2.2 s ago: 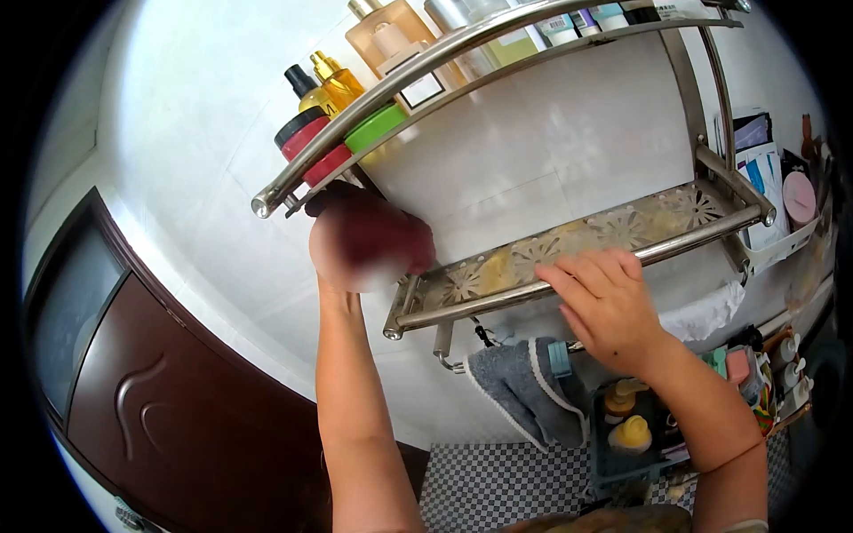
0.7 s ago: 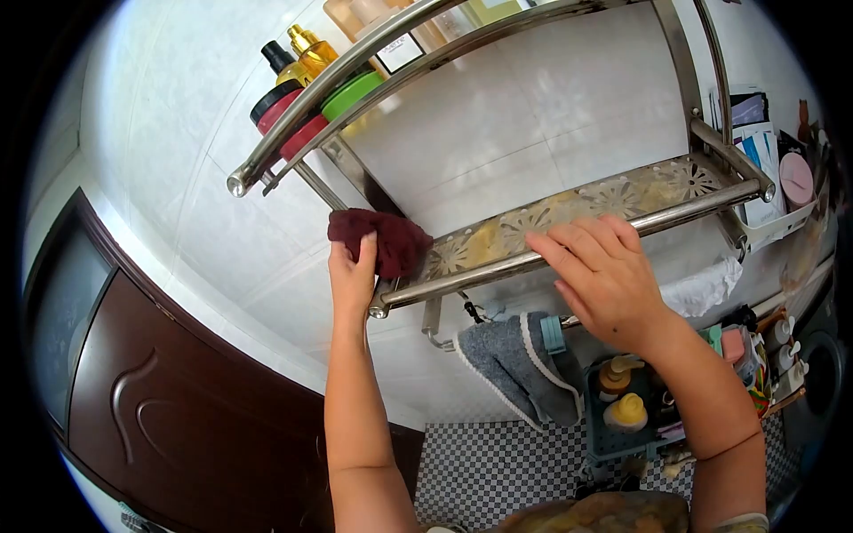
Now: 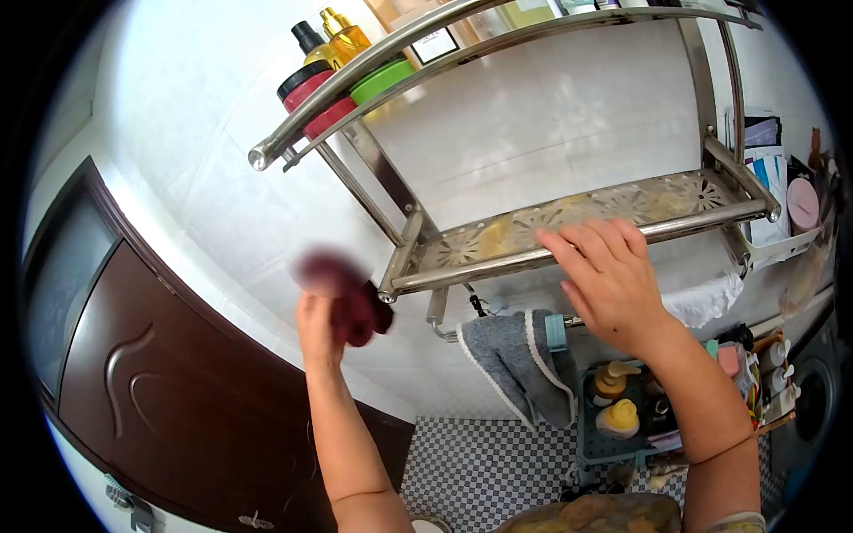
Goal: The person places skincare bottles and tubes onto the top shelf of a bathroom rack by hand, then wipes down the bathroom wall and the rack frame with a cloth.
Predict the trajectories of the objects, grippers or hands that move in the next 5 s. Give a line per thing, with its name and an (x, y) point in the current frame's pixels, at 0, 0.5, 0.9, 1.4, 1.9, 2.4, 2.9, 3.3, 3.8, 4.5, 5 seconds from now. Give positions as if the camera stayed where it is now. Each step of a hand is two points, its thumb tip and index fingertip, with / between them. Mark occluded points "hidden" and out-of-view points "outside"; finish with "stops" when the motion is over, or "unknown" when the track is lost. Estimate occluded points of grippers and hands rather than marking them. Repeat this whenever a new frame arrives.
dark red cloth: (346, 293) (392, 287) (383, 290) (393, 290) (391, 290) (366, 256) (387, 223) (379, 253) (385, 239) (379, 270) (387, 294)
left hand: (324, 279)/(336, 267) (398, 250)/(393, 247) (377, 247)/(390, 248) (396, 245)/(395, 257) (385, 258)/(389, 261) (340, 243)/(366, 232) (357, 214)/(396, 209) (362, 224)/(388, 220) (376, 214)/(399, 211) (367, 241)/(392, 239) (369, 267)/(380, 258)

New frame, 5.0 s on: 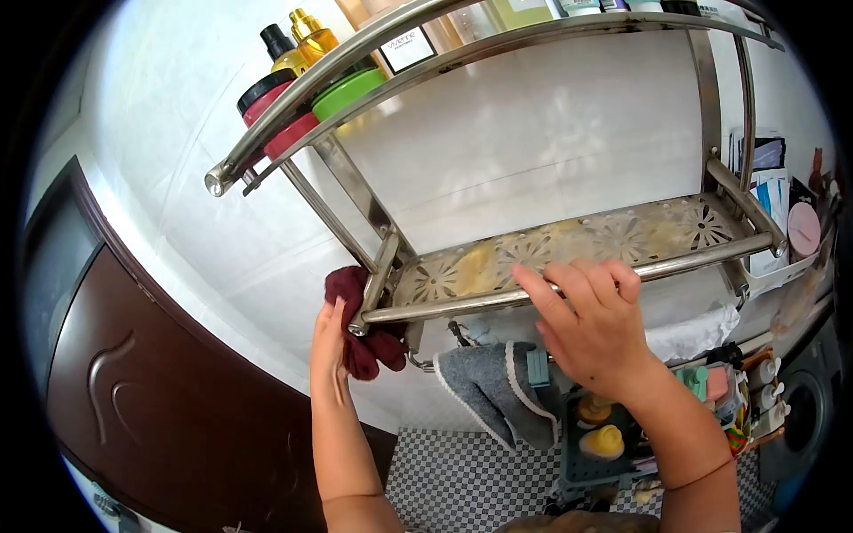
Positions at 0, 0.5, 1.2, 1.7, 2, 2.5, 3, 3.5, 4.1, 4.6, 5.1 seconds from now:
dark red cloth: (360, 322) (368, 265) (366, 327) (347, 360) (349, 316) (353, 345) (349, 353) (349, 363) (289, 359) (418, 459) (414, 243)
left hand: (341, 294)/(353, 283) (359, 249)/(374, 248) (350, 281)/(370, 278) (336, 322)/(354, 317) (357, 285)/(356, 273) (363, 294)/(368, 289) (369, 301)/(360, 296) (362, 303)/(355, 305) (234, 310)/(253, 317) (360, 451)/(384, 405) (349, 335)/(322, 311)
right hand: (557, 315)/(530, 274) (550, 329)/(526, 274) (546, 332)/(519, 278) (545, 335)/(516, 281) (549, 335)/(519, 281) (551, 334)/(527, 279) (556, 338)/(542, 283) (566, 324)/(548, 283) (556, 330)/(541, 287) (441, 486)/(412, 427) (430, 234)/(397, 183)

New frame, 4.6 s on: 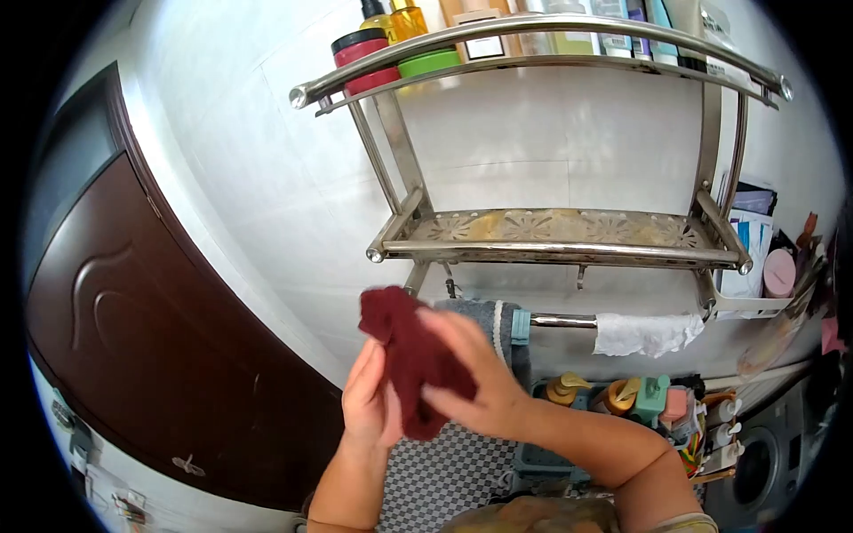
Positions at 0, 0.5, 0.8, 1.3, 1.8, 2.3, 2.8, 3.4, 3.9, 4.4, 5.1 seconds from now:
dark red cloth: (416, 360) (450, 186) (408, 206) (421, 209) (420, 211) (419, 207) (459, 173) (436, 211) (436, 212) (478, 206) (465, 185)
left hand: (365, 346)/(394, 312) (370, 255)/(351, 231) (377, 236)/(375, 223) (377, 237)/(381, 229) (377, 239)/(382, 228) stops
right hand: (430, 391)/(423, 320) (465, 181)/(449, 138) (412, 220)/(404, 196) (420, 198)/(410, 194) (419, 201)/(410, 196) (415, 201)/(406, 193) (465, 154)/(455, 149) (431, 208)/(416, 204) (416, 206)/(412, 193) (491, 207)/(470, 204) (449, 202)/(449, 204)

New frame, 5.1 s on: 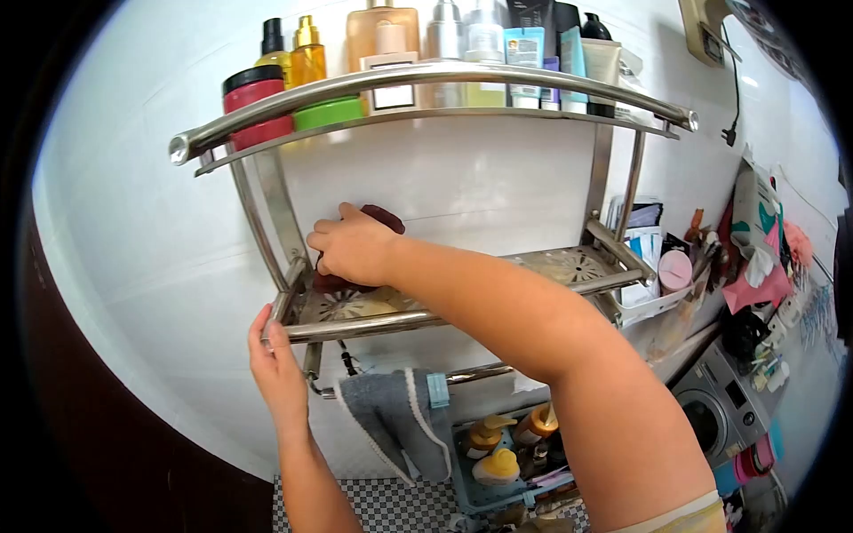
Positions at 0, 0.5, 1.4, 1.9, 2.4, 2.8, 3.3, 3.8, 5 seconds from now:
dark red cloth: (355, 251) (490, 246) (493, 240) (584, 222) (595, 228) (687, 227) (646, 261) (633, 254) (641, 260)
right hand: (340, 272)/(340, 274) (502, 239)/(480, 239) (503, 235)/(488, 232) (595, 207)/(587, 209) (613, 212)/(592, 203) (711, 215)/(713, 187) (656, 236)/(658, 220) (629, 243)/(632, 227) (634, 248)/(640, 242)

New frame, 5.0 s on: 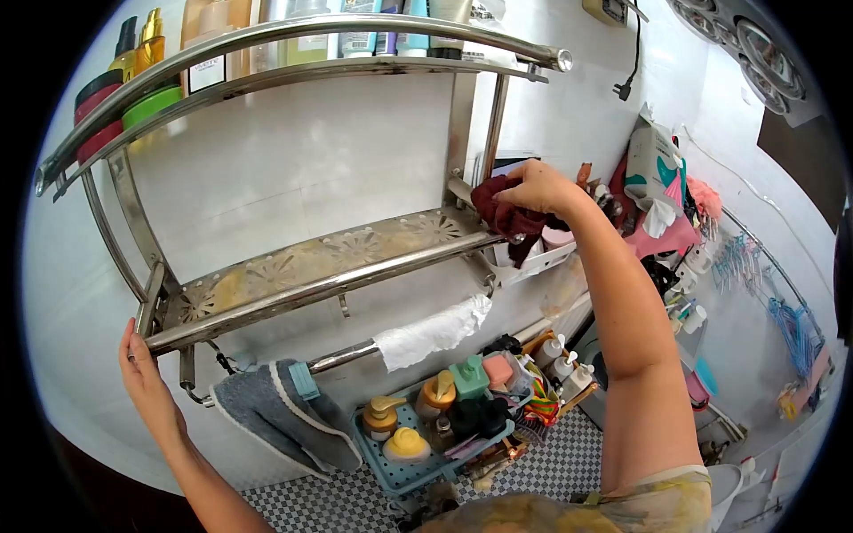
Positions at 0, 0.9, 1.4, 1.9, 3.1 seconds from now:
dark red cloth: (510, 216) (525, 238) (573, 235) (522, 199) (540, 178)
right hand: (500, 204)/(510, 197) (517, 205)/(518, 215) (593, 214)/(572, 201) (528, 192)/(515, 165) (573, 161)/(556, 156)

